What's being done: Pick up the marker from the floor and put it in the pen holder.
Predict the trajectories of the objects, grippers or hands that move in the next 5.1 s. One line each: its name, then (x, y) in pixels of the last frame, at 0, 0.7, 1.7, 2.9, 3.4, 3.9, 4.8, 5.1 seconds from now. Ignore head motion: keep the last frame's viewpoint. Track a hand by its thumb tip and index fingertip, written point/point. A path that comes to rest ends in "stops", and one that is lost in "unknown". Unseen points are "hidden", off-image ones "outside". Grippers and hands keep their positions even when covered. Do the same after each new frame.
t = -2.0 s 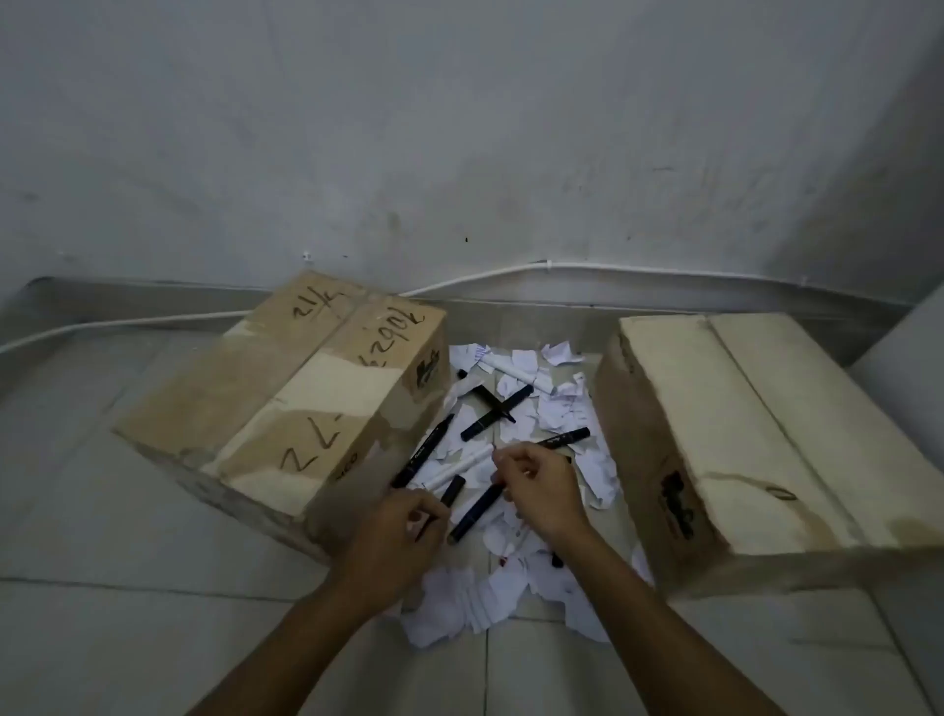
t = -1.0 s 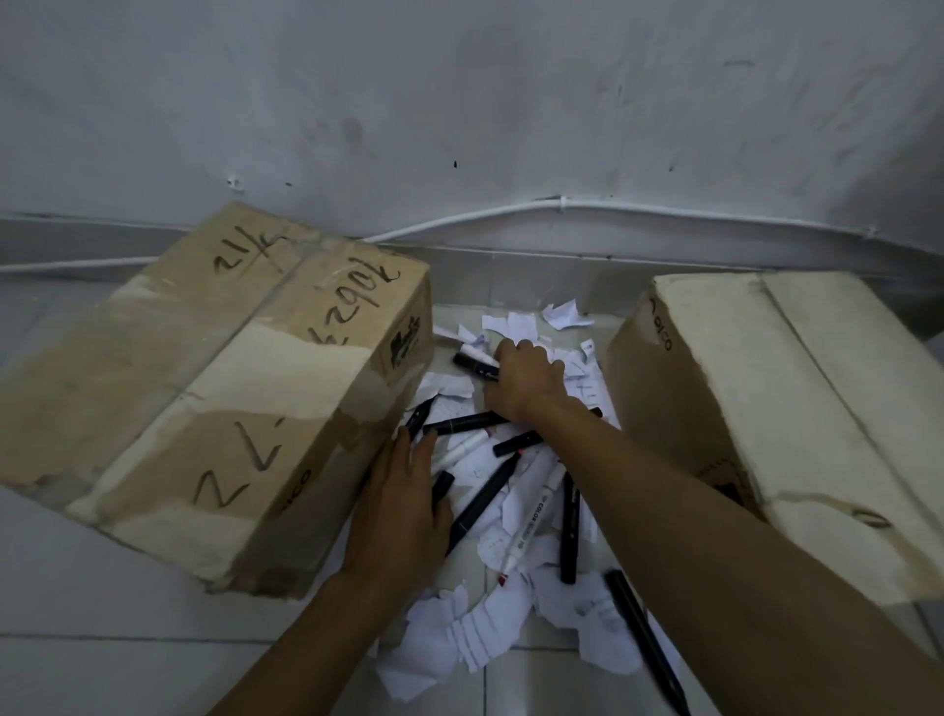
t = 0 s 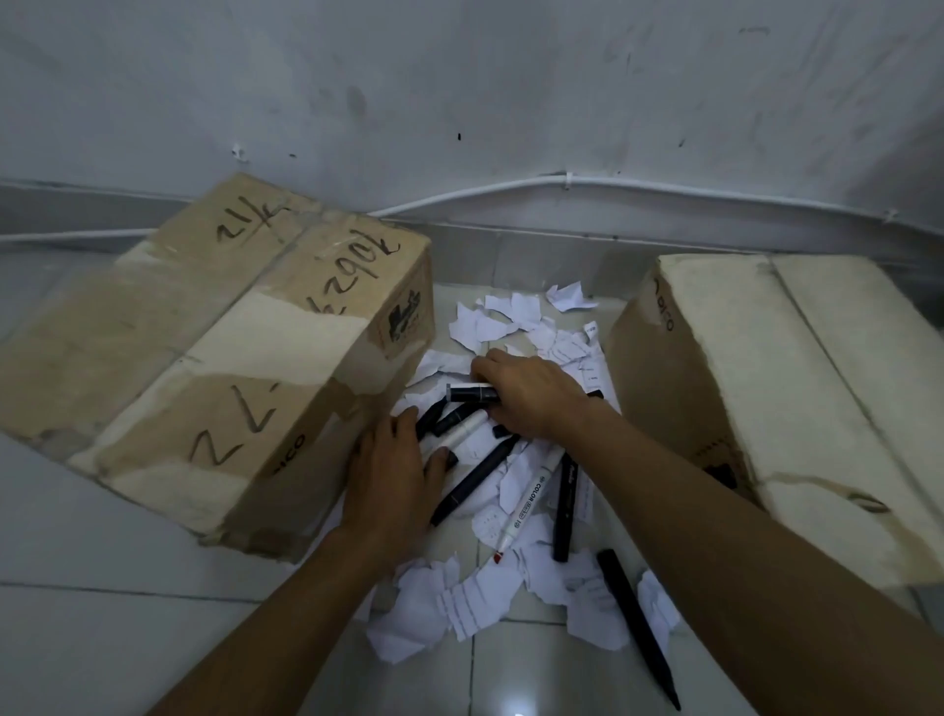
bunch of mostly black markers: (481, 394) (523, 339) (782, 242) hidden hidden hidden hidden hidden
pink-tipped white marker and black marker: (428, 422) (429, 399) (572, 233) hidden hidden hidden hidden hidden
left hand: (443, 445)/(416, 407) (433, 426)/(417, 425) (640, 192)/(607, 258) unknown
right hand: (486, 402)/(476, 373) (511, 364)/(528, 362) (720, 204)/(770, 256) unknown

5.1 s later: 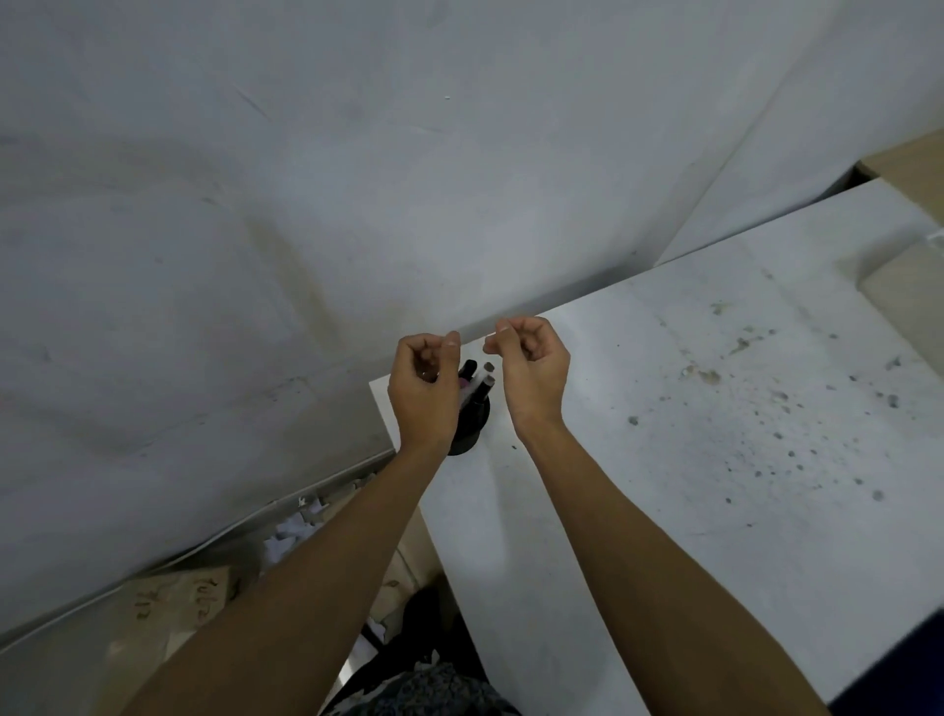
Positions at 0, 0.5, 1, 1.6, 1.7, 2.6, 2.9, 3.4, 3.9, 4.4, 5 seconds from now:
bunch of white and black markers: (335, 604) (335, 604) (335, 604) (335, 604) (335, 604) (335, 604) (335, 604) (335, 604) (333, 593) (337, 590) (366, 620)
left hand: (449, 334)/(445, 346) (395, 362)/(424, 373) (343, 463)/(377, 469) outside outside (183, 684)/(195, 678) (246, 650)/(256, 644) (283, 650)/(286, 647) (301, 639)/(290, 633) (305, 635)/(291, 629) (309, 642)/(295, 632)
right hand: (504, 326)/(503, 329) (478, 348)/(478, 353) (419, 450)/(419, 455) outside outside (250, 648)/(246, 656) (274, 635)/(277, 637) (324, 626)/(331, 617) (317, 623)/(337, 589) (332, 613)/(338, 603) (359, 636)/(370, 632)

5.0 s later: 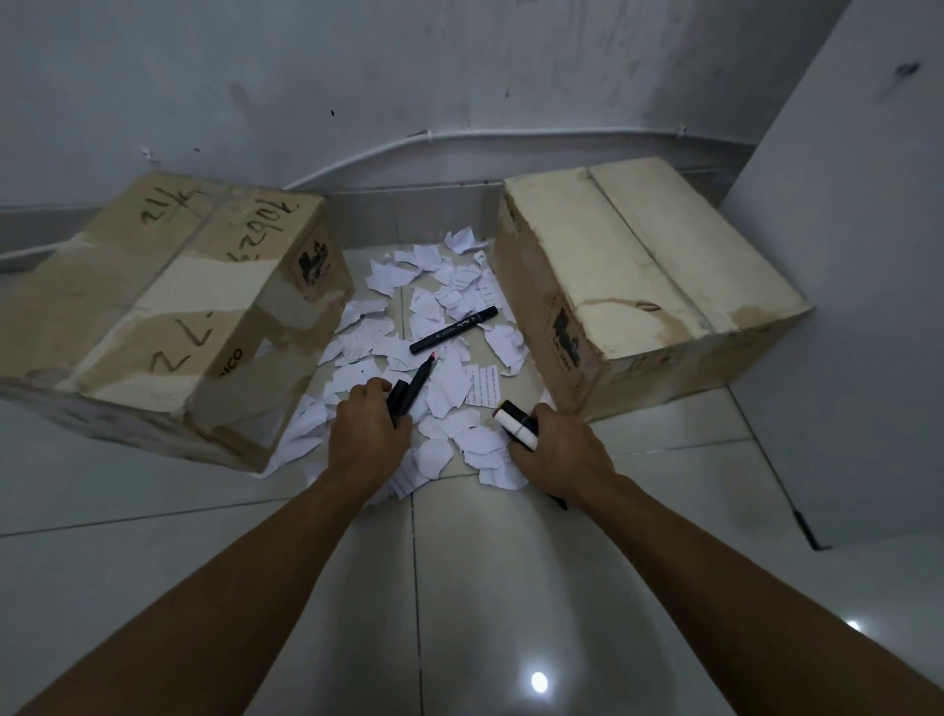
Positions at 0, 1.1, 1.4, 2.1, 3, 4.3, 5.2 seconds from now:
bunch of black markers: (409, 393) (463, 322) (464, 325) (377, 291) (428, 195) hidden hidden
bunch of white and black markers: (521, 428) (504, 384) (507, 379) (477, 362) (554, 210) hidden hidden
left hand: (407, 420)/(387, 394) (461, 330)/(450, 319) (441, 331)/(438, 319) (394, 287)/(389, 314) (461, 195)/(434, 233) unknown
right hand: (512, 439)/(537, 436) (474, 363)/(485, 380) (476, 357)/(483, 376) (439, 342)/(452, 354) (509, 184)/(527, 205) unknown

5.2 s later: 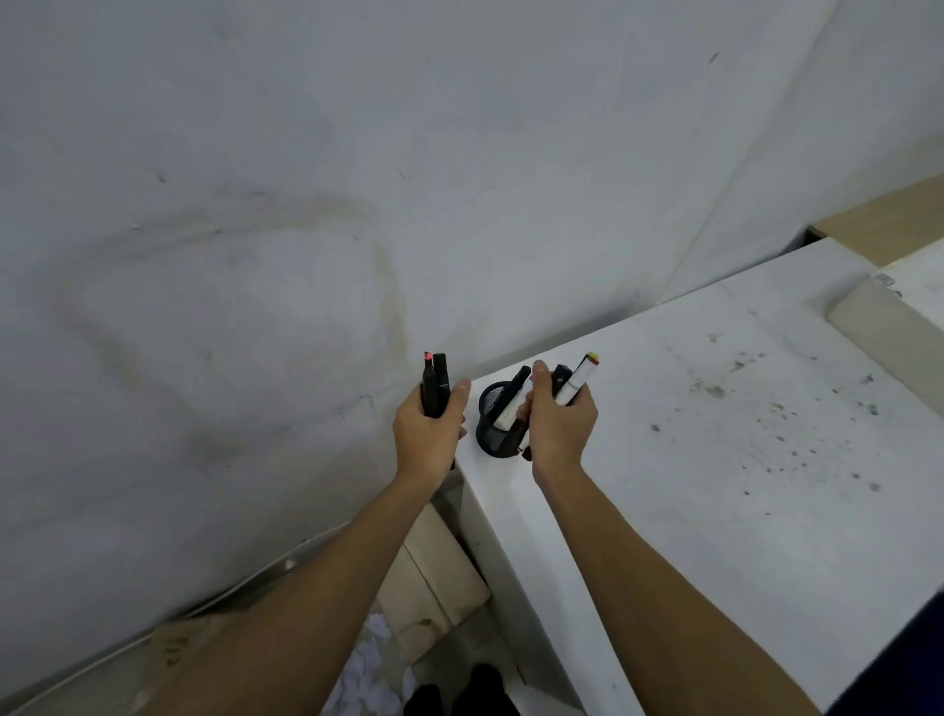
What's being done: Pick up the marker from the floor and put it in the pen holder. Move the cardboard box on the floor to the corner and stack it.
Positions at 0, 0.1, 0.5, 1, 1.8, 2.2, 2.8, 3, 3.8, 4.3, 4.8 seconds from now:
bunch of black markers: (435, 390) (442, 375) (467, 356) (476, 369) (509, 387) (502, 387) (502, 395) (507, 390) (497, 403) stops
bunch of white and black markers: (562, 393) (563, 373) (561, 380) (552, 396) (522, 408) (517, 374) (512, 389) (516, 384) (524, 415) stops
left hand: (464, 382)/(457, 400) (472, 364)/(465, 381) (495, 335)/(491, 352) (500, 346)/(495, 364) (504, 346)/(509, 358) (494, 348)/(523, 360) (497, 367)/(518, 359) (501, 365)/(523, 357) (437, 420)/(448, 418) (330, 546)/(347, 537) outside
right hand: (543, 364)/(539, 387) (543, 347)/(541, 367) (546, 352)/(554, 365) (557, 361)/(550, 361) (540, 375)/(539, 355) (498, 376)/(492, 348) (507, 388)/(505, 363) (509, 386)/(510, 357) (461, 449)/(458, 441) (377, 561)/(369, 556) outside

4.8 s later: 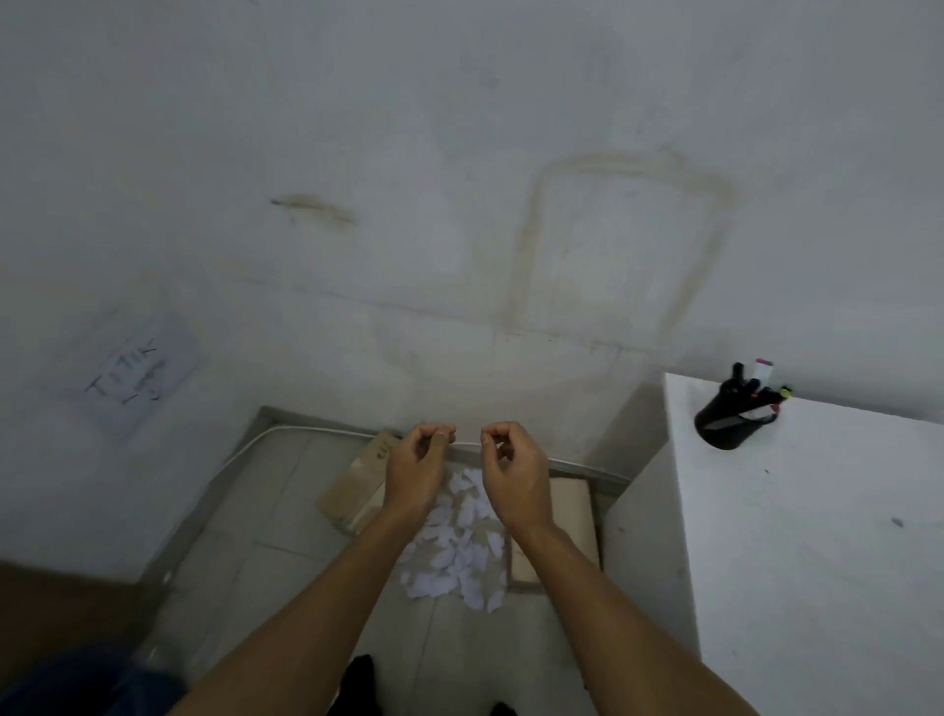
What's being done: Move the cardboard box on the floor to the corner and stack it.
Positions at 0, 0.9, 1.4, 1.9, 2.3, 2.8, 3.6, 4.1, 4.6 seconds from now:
brown cardboard box with handwriting: (363, 484) (363, 484) (363, 484) (377, 498) (378, 496) (361, 488) (280, 512) (279, 512) (262, 498)
left hand: (442, 431)/(453, 430) (324, 424)/(332, 428) (358, 465)/(364, 465) (373, 483)/(370, 473) (364, 481)/(342, 468) (340, 476)/(319, 472) (252, 512)/(227, 511) (275, 565)/(264, 524) (256, 542)/(244, 523)
right hand: (486, 437)/(483, 437) (361, 432)/(358, 430) (379, 482)/(379, 479) (384, 498)/(400, 484) (388, 497)/(415, 485) (370, 490)/(395, 472) (293, 514)/(305, 488) (288, 520)/(294, 501) (274, 532)/(281, 501)

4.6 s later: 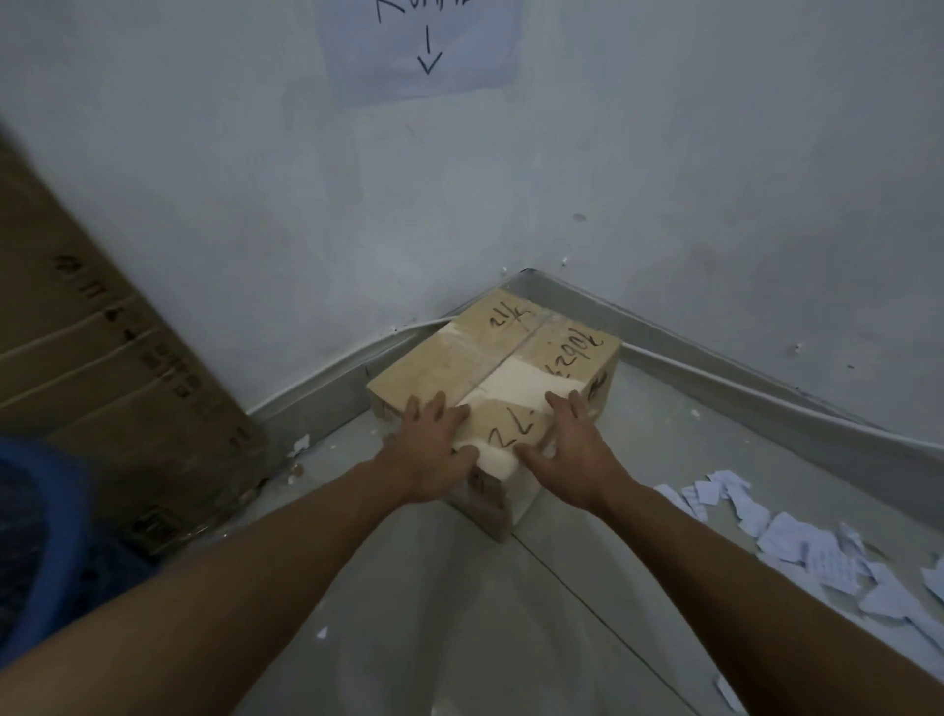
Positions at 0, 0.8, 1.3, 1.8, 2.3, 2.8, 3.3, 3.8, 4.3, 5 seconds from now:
brown cardboard box with handwriting: (494, 391) (501, 355) stops
left hand: (474, 451)/(464, 403) (506, 412)/(476, 351) (515, 401)/(495, 349) (531, 380)/(528, 372) (711, 419)/(711, 422) outside outside outside outside outside
right hand: (518, 447)/(550, 394) (510, 377)/(553, 345) (524, 368)/(554, 342) (583, 390)/(579, 393) (793, 439)/(787, 450) outside outside outside outside outside

